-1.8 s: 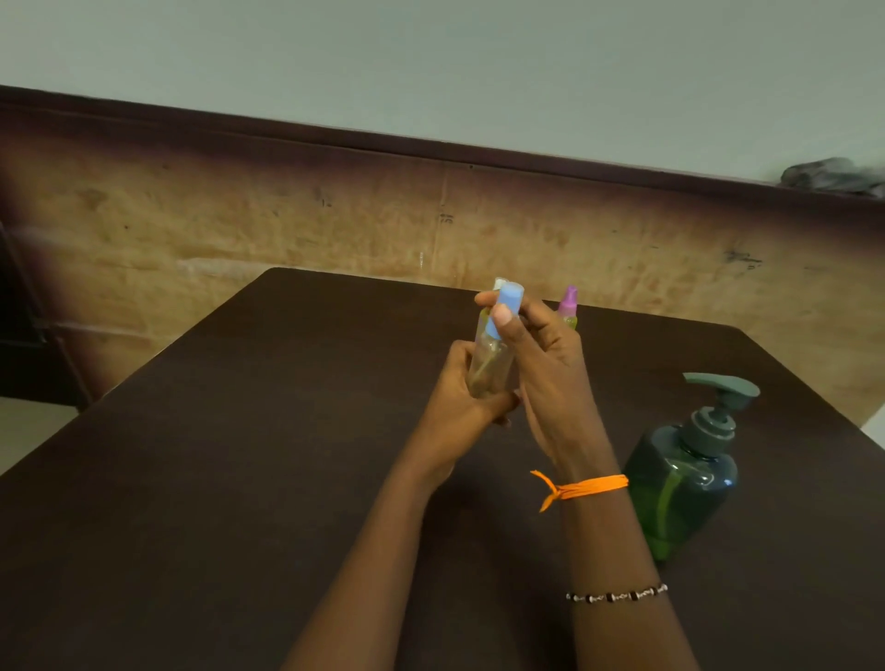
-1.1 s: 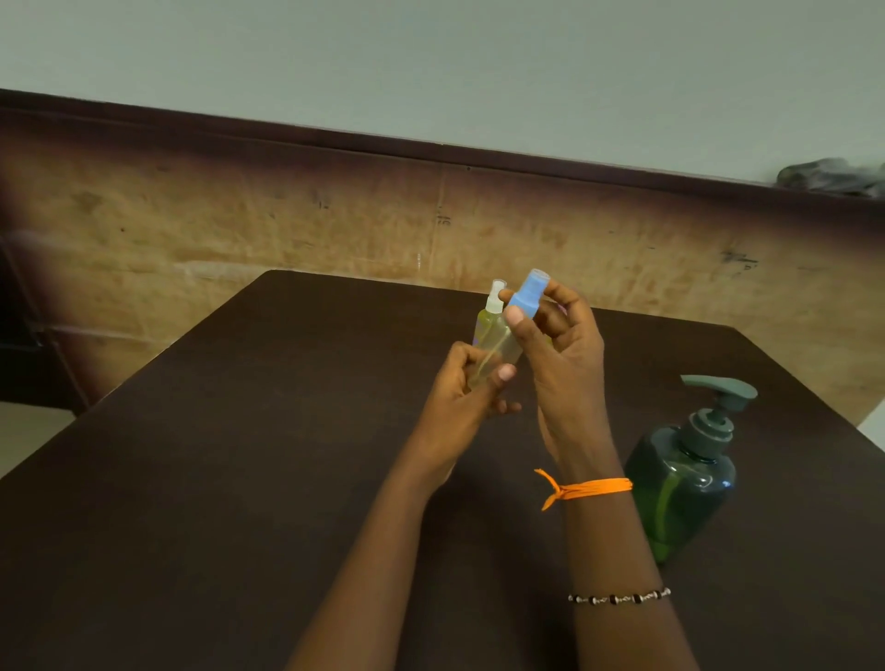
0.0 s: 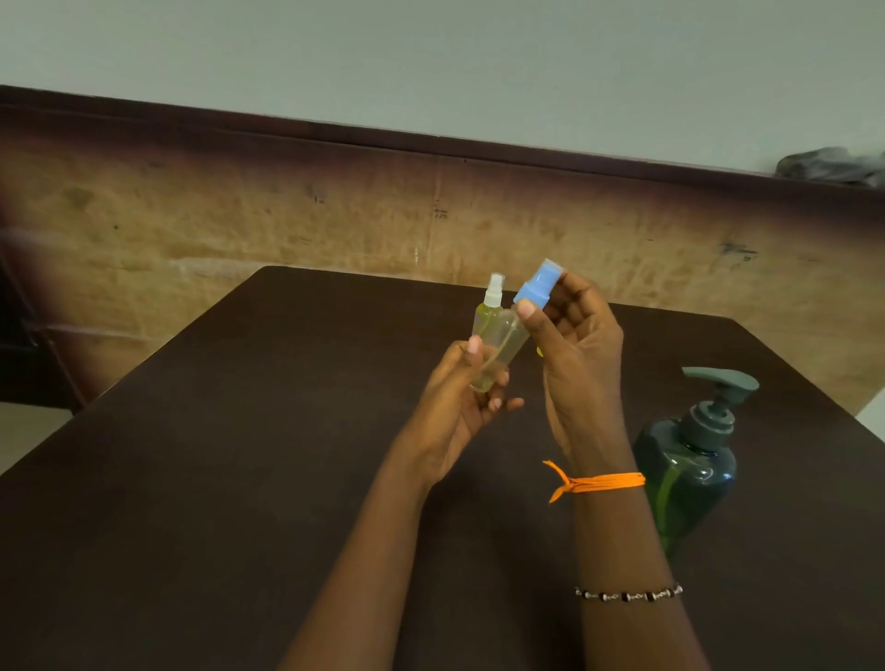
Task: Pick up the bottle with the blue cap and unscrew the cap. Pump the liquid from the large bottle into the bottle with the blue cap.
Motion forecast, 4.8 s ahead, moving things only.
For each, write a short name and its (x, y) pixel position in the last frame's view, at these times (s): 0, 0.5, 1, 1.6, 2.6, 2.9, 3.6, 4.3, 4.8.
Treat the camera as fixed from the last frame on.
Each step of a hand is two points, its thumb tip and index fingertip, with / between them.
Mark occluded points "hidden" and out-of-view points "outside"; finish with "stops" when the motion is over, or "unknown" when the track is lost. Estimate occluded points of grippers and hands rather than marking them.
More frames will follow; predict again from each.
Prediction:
small clear plastic bottle: (498, 353) (504, 343) (590, 381) (602, 394) (619, 401) (615, 403) (619, 402) (632, 401) (623, 403)
blue spray cap with dip tube: (539, 285) (781, 215) (807, 507) (742, 542) (795, 576) (795, 576) (700, 527) (732, 550) (732, 550)
left hand: (486, 332)/(505, 350) (492, 351)/(509, 339) (577, 401)/(593, 392) (585, 419)/(601, 400) (599, 427)/(611, 402) (594, 423)/(605, 399) (594, 424)/(611, 400) (611, 420)/(608, 403) (596, 416)/(595, 404)
right hand: (517, 302)/(544, 265) (678, 241)/(734, 166) (740, 476)/(757, 457) (689, 507)/(713, 509) (773, 466)/(763, 458) (854, 406)/(825, 383) (707, 490)/(695, 473) (815, 390)/(798, 353) (782, 409)/(736, 365)

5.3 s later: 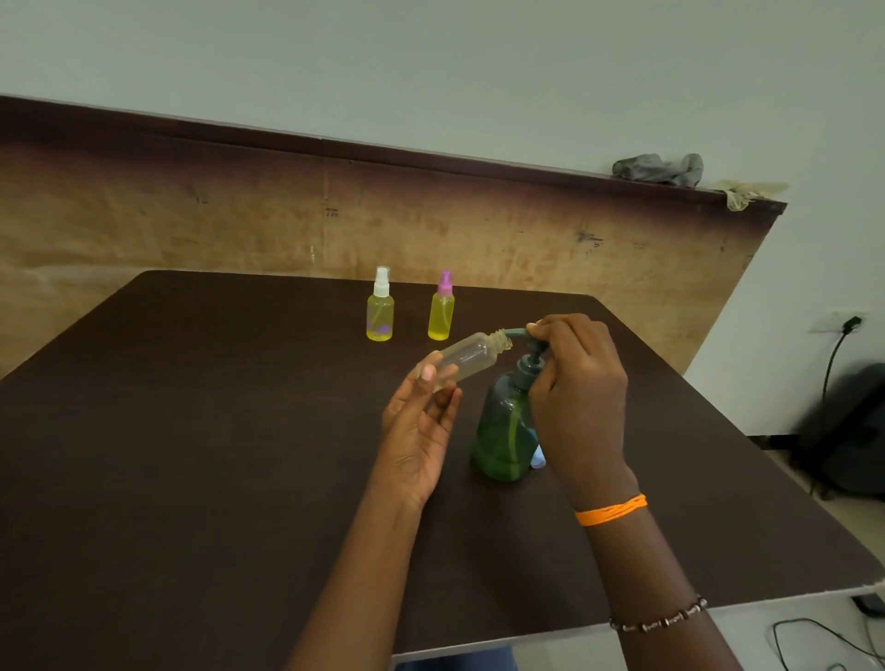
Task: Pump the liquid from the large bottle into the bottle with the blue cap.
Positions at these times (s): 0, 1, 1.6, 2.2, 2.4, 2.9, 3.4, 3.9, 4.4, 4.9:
small clear plastic bottle: (466, 358) (474, 346) stops
left hand: (437, 373)/(447, 354) (446, 353)/(455, 340) (436, 338)/(445, 337) (440, 338)/(446, 333) (441, 340)/(445, 335) (441, 338)/(445, 333) (440, 335)/(441, 330) (438, 335)/(441, 333) (440, 344)/(433, 341) (443, 351)/(442, 343)

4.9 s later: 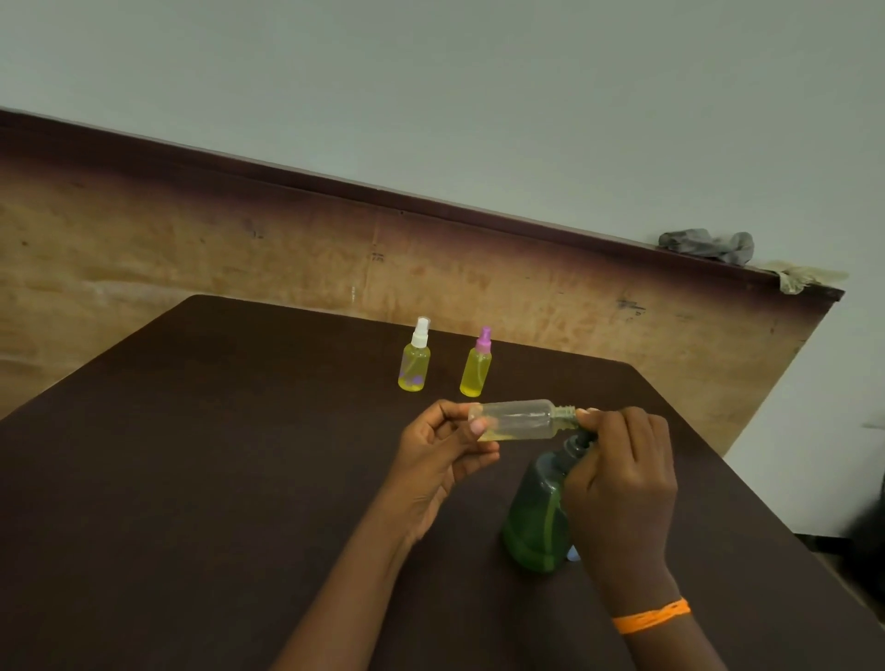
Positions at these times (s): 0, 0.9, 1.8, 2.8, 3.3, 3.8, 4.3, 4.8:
right hand: (612, 423)/(588, 421) (611, 425)/(588, 410) (613, 431)/(594, 417) (615, 430)/(593, 422) (615, 446)/(592, 422) (616, 432)/(590, 420) (620, 435)/(595, 421) (614, 441)/(593, 419)

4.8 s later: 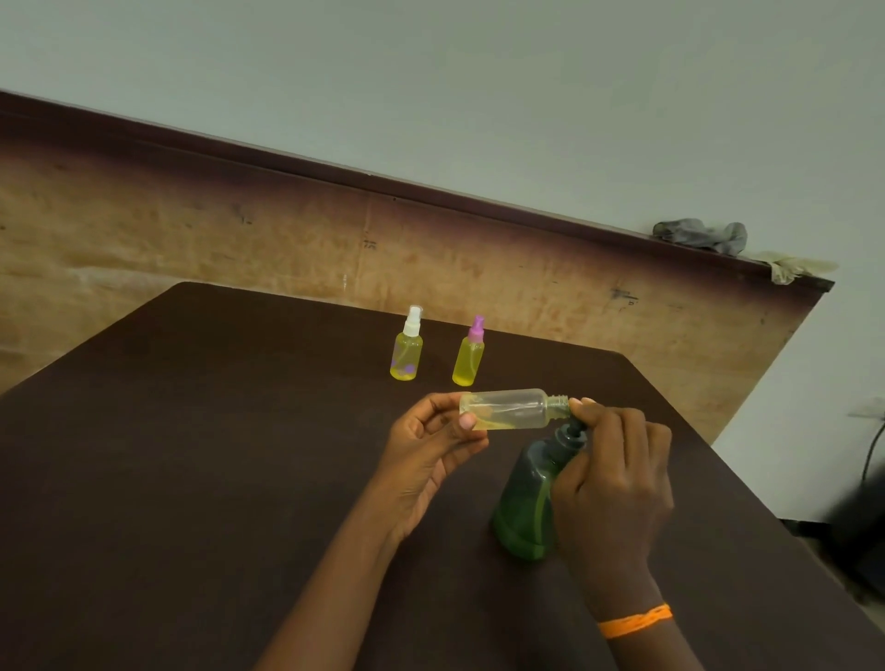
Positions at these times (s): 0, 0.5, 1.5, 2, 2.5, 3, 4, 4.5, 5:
right hand: (605, 428)/(584, 407) (599, 444)/(581, 401) (601, 441)/(582, 402) (605, 440)/(584, 407) (611, 425)/(585, 402) (611, 415)/(586, 404) (604, 415)/(583, 405) (610, 403)/(588, 402) (612, 405)/(589, 405)

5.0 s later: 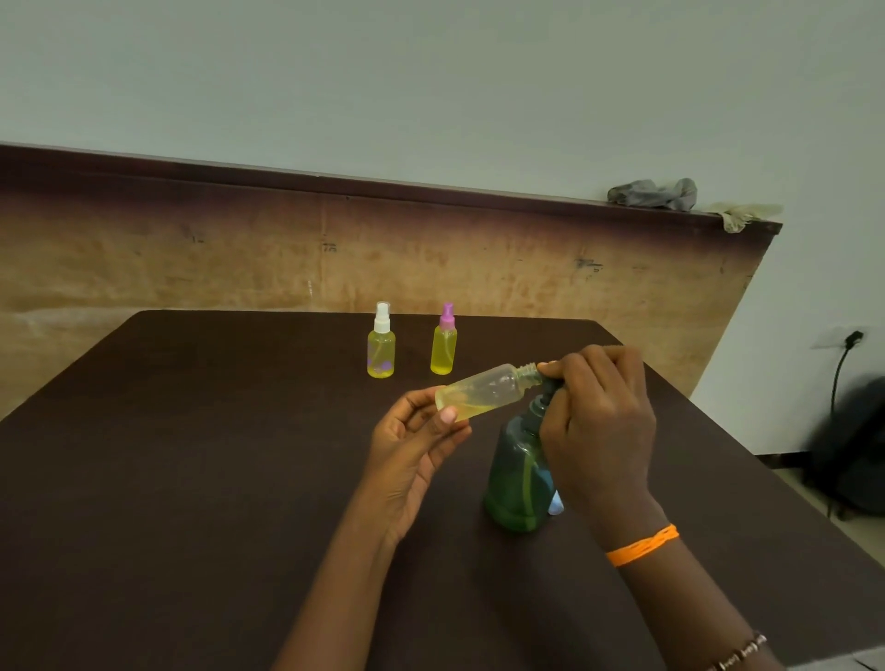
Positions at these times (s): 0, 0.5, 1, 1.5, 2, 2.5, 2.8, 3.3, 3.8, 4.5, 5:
left hand: (455, 412)/(451, 391) (453, 413)/(450, 393) (455, 415)/(452, 398) (454, 417)/(453, 399) (455, 417)/(450, 402) (455, 416)/(450, 401) (456, 419)/(451, 403) (455, 419)/(449, 403) (457, 420)/(450, 407) stops

